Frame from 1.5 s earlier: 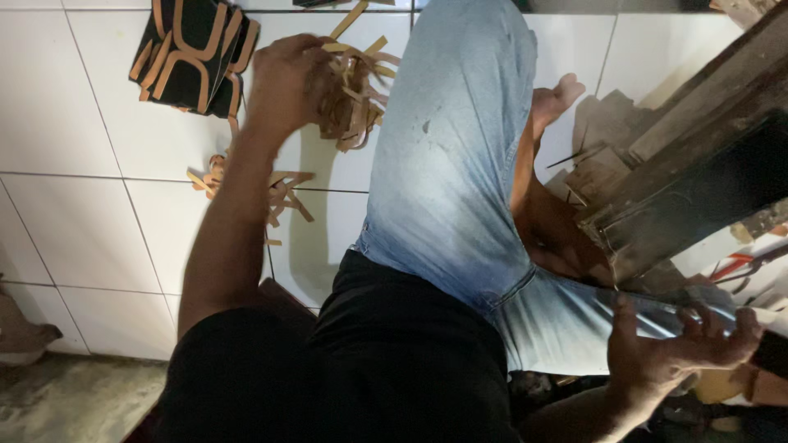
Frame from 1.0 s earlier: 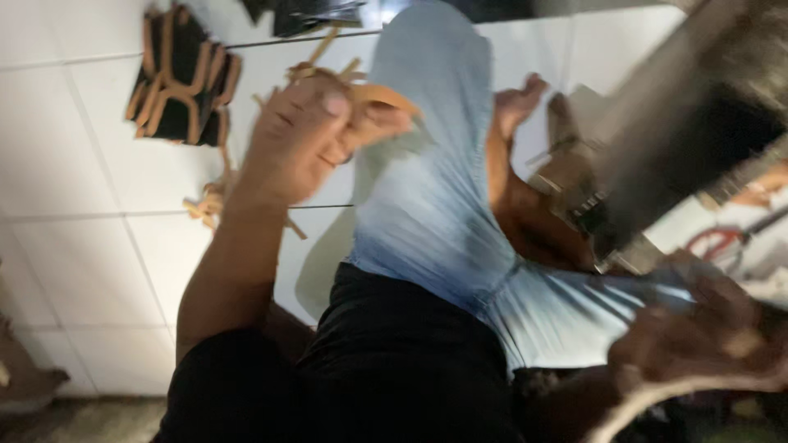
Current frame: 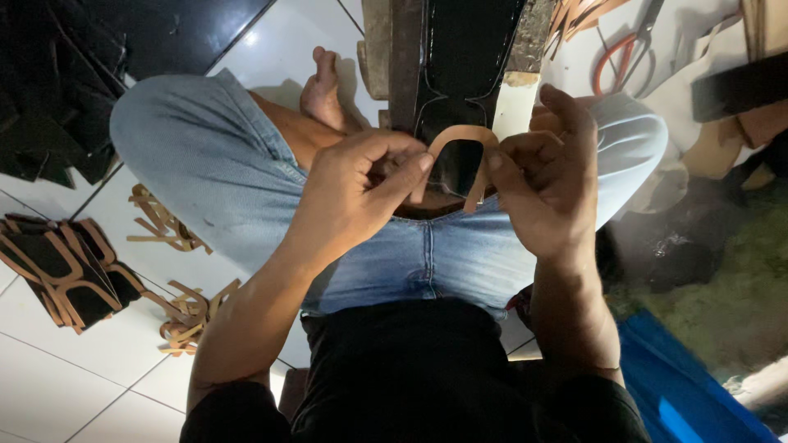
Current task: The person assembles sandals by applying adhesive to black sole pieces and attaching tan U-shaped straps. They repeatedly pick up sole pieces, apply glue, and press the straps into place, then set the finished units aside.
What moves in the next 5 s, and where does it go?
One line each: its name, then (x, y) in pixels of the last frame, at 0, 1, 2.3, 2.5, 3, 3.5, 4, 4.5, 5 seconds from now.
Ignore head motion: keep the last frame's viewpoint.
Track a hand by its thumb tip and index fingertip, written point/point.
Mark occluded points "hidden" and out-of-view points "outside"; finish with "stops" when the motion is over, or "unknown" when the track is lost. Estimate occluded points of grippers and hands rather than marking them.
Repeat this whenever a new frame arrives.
short tan U-shaped strap: (461, 134) (456, 114) (459, 115) (457, 114) (472, 106) (463, 97) (462, 95) (462, 91) (456, 88)
left hand: (426, 165)/(427, 160) (425, 147)/(411, 141) (444, 137)/(456, 114) (456, 147)/(468, 117) (453, 138)/(486, 108) (466, 136)/(470, 119) (457, 133)/(472, 117) (489, 151)/(474, 118) (479, 151)/(473, 112)
right hand: (497, 157)/(551, 97) (494, 130)/(551, 71) (487, 146)/(567, 78) (492, 148)/(570, 77) (508, 181)/(582, 137) (490, 179)/(564, 131) (490, 186)/(568, 141) (482, 186)/(534, 156) (481, 189)/(515, 158)

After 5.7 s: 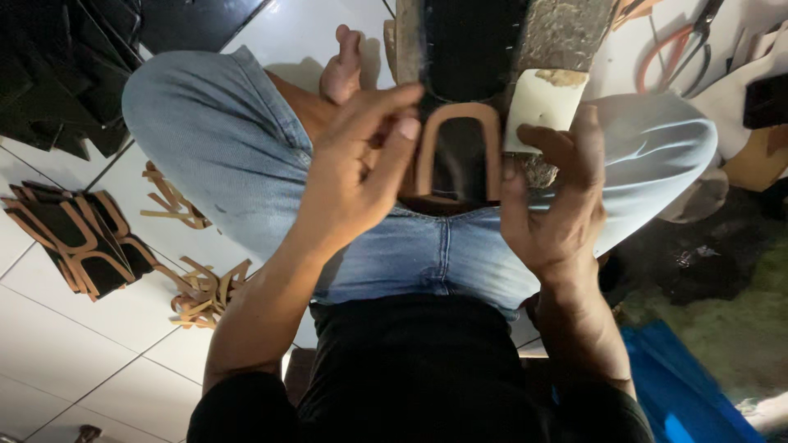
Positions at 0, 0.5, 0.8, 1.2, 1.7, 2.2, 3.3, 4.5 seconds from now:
short tan U-shaped strap: (462, 111) (444, 122) (440, 129) (443, 128) (460, 94) stops
left hand: (415, 126)/(419, 95) (441, 198)/(428, 160) (445, 206)/(430, 174) (441, 191)/(439, 174) (437, 179)/(432, 160) (461, 177)/(452, 150) (211, 305)/(206, 315) (105, 318)/(94, 311)
right hand: (515, 164)/(591, 119) (472, 144)/(504, 86) (464, 146)/(472, 101) (472, 146)/(480, 103) (518, 156)/(573, 110) (498, 144)/(512, 96) (650, 139)/(646, 130) (653, 175)/(666, 147)

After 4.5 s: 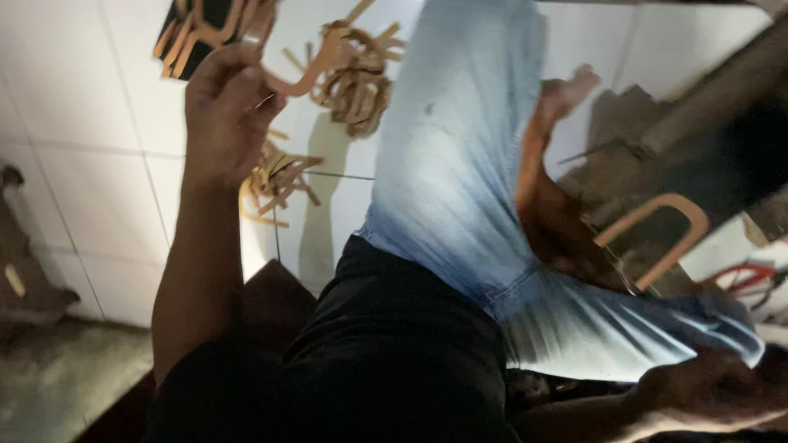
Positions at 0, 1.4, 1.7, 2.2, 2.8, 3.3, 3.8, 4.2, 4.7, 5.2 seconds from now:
long tan U-shaped strap: (293, 89) (284, 142) (276, 136) (404, 80) (494, 86) stops
long tan U-shaped strap: hidden hidden hidden hidden hidden hidden (197, 169) (378, 264) (483, 164) (616, 257)
curled tan strap: hidden hidden hidden hidden hidden hidden hidden hidden (503, 268) (477, 246)
left hand: (250, 73)/(248, 59) (277, 126)/(258, 121) (266, 133)/(265, 132) (365, 54)/(361, 42) (293, 153)/(281, 143) (263, 167)/(256, 161) (127, 83)/(182, 113) (327, 147)/(352, 208) (457, 28)/(492, 111) (675, 223)/(671, 256)
right hand: (740, 362)/(773, 353) (767, 365)/outside (753, 362)/outside (744, 364)/outside (753, 361)/(775, 349) (753, 355)/(758, 345) (753, 358)/(765, 350) (546, 313)/(622, 279) (469, 277)/(578, 246) (589, 276)/(744, 305)

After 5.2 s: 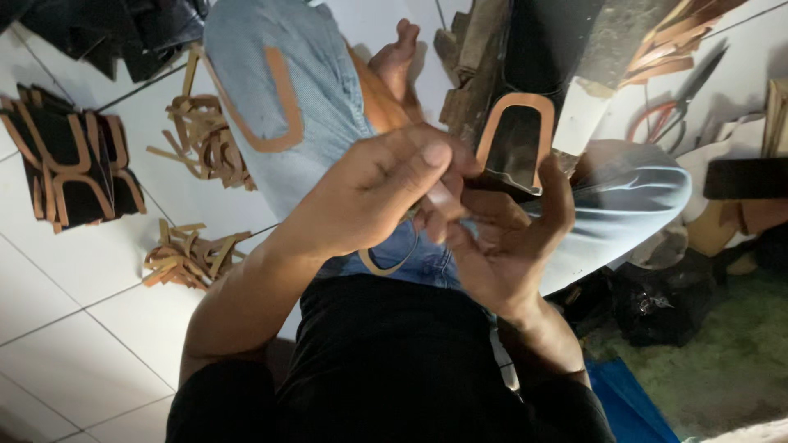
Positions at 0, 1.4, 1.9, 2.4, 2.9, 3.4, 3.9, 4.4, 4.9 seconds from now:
long tan U-shaped strap: (441, 199) (543, 111) (525, 73) (525, 73) (528, 72) (523, 72) stops
left hand: (435, 155)/(474, 174) (508, 95)/(511, 71) (498, 65)/(485, 34) (503, 61)/(494, 28) (529, 112)/(540, 74) (505, 101)/(526, 76) (505, 96)/(534, 72) (514, 103)/(515, 89) (512, 120)/(513, 103)
right hand: (450, 222)/(560, 174) (582, 100)/(680, 24) (561, 65)/outside (565, 64)/outside (562, 64)/outside (559, 24)/outside (580, 12)/outside outside outside

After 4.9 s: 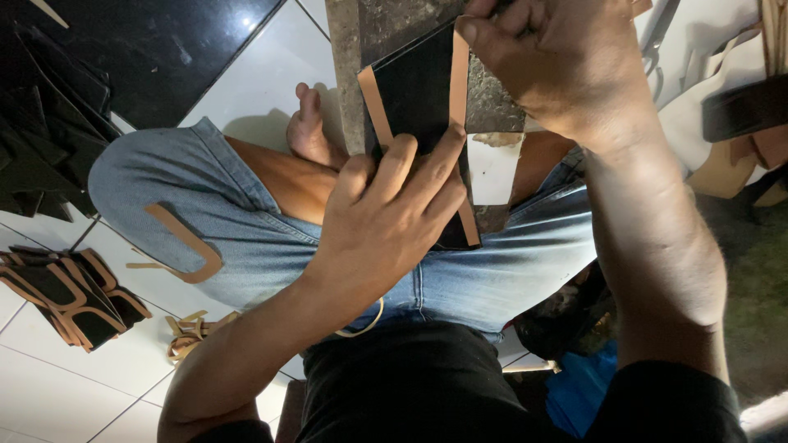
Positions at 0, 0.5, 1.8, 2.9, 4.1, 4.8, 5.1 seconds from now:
short tan U-shaped strap: (468, 215) (468, 215) (468, 215) (468, 215) (468, 215) (444, 237) (483, 264)
black sole piece: (422, 126) (422, 126) (422, 126) (422, 126) (422, 126) (431, 212) (450, 237)
long tan U-shaped strap: (428, 155) (427, 157) (424, 165) (405, 163) (424, 159) (429, 230) (458, 260)
left hand: (440, 191)/(434, 177) (442, 188)/(440, 176) (389, 83)/(367, 68) (383, 67)/(369, 70) (362, 106)/(344, 91) (425, 268)/(444, 249) (468, 280)/(456, 301)
right hand: (468, 20)/(467, 23) (474, 31)/(481, 41) (427, 171)/(461, 114) (414, 161)/(456, 105) (490, 175)/(587, 127) (517, 301)/(575, 227) (548, 312)/(606, 244)

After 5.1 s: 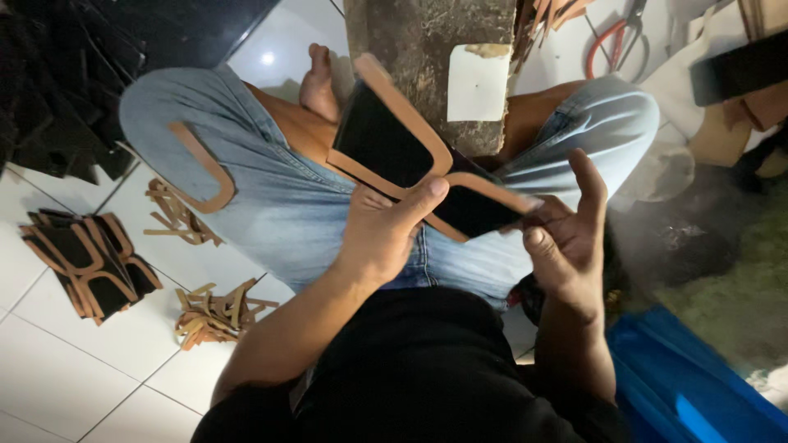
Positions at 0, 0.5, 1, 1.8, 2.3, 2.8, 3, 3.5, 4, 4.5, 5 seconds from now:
short tan U-shaped strap: (458, 181) (319, 139) (61, 279) stops
black sole piece: (425, 160) (295, 137) (57, 266) stops
long tan U-shaped strap: (431, 175) (296, 141) (53, 270) stops
black sole piece: hidden hidden hidden hidden hidden outside outside (242, 85) (334, 84) (324, 74) (321, 67)
left hand: (439, 185)/(429, 209) (286, 166)/(288, 181) (136, 226)/(122, 225) (112, 190)/(98, 187) unknown
right hand: (528, 228)/(582, 155) (539, 214)/(584, 155) (518, 187)/(548, 138) (492, 166)/(510, 123) (516, 161)/(546, 123) (507, 147)/(523, 112) (504, 147)/(528, 110) outside outside outside outside

